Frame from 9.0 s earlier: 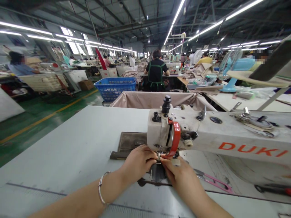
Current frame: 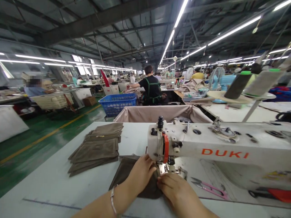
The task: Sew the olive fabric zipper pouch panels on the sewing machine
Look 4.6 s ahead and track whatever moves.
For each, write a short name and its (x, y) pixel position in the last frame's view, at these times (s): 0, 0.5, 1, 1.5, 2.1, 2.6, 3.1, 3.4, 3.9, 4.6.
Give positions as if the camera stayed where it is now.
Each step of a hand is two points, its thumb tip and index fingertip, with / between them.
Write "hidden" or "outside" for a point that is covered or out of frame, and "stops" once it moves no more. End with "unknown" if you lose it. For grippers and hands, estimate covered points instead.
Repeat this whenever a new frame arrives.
olive fabric pouch panel: (130, 176) (132, 175) (133, 174) (135, 174) (134, 172) (134, 170) (139, 167) (138, 166) (138, 160) (138, 152)
left hand: (155, 167)/(159, 163) (153, 175)/(161, 172) (152, 175)/(160, 171) (155, 205)/(162, 179) (150, 184)/(161, 176) (156, 191)/(164, 181) (156, 193)/(162, 191) (156, 193)/(160, 194) (155, 183)/(160, 184) (154, 168)/(159, 169)
right hand: (162, 186)/(156, 186) (162, 192)/(154, 190) (162, 193)/(155, 190) (181, 195)/(163, 190) (164, 197)/(161, 195) (162, 199)/(159, 201) (168, 198)/(163, 201) (169, 194)/(159, 190) (169, 190)/(158, 181) (168, 187)/(160, 177)

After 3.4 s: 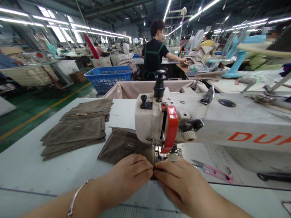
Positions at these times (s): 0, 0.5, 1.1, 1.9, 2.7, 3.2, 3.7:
olive fabric pouch panel: (127, 149) (128, 141) (128, 132) (119, 141) (128, 193) (132, 180) (133, 180)
left hand: (148, 177)/(154, 177) (148, 166)/(154, 166) (148, 149)/(154, 150) (144, 159)/(143, 157) (146, 165)/(153, 155) (130, 162)/(125, 147) (117, 170)/(123, 176)
right hand: (164, 180)/(152, 176) (164, 174)/(151, 166) (163, 169)/(155, 159) (163, 172)/(151, 159) (158, 174)/(149, 165) (162, 172)/(154, 162) (157, 181)/(159, 180)

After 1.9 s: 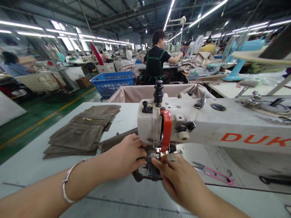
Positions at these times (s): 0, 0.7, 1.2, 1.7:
olive fabric pouch panel: (123, 142) (131, 192) (135, 181) (136, 180)
left hand: (146, 160)/(145, 158) (148, 166)/(155, 157) (133, 163)/(128, 148) (121, 170)/(126, 176)
right hand: (165, 173)/(153, 160) (160, 174)/(151, 166) (163, 173)/(156, 163) (158, 180)/(161, 180)

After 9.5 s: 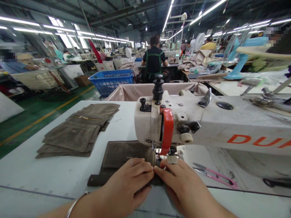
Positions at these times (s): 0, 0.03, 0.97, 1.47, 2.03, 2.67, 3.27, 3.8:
olive fabric pouch panel: (125, 158) (126, 157) (129, 142) (128, 145) (127, 145) (127, 142) (128, 139) (128, 138)
left hand: (150, 184)/(159, 176) (150, 183)/(159, 176) (148, 163)/(151, 161) (149, 165)/(155, 163) (152, 165)/(155, 165) (152, 159)/(154, 163) (151, 151)/(154, 157) (152, 152)/(154, 155)
right hand: (170, 178)/(154, 169) (170, 178)/(154, 168) (167, 164)/(169, 170) (166, 165)/(160, 167) (164, 168)/(156, 168) (164, 165)/(156, 163) (164, 161)/(155, 158) (164, 161)/(155, 156)

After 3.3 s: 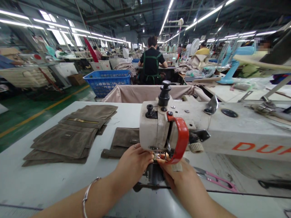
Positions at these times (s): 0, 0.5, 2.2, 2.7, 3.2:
olive fabric pouch panel: (65, 139) (65, 139) (65, 139) (63, 143) (38, 173)

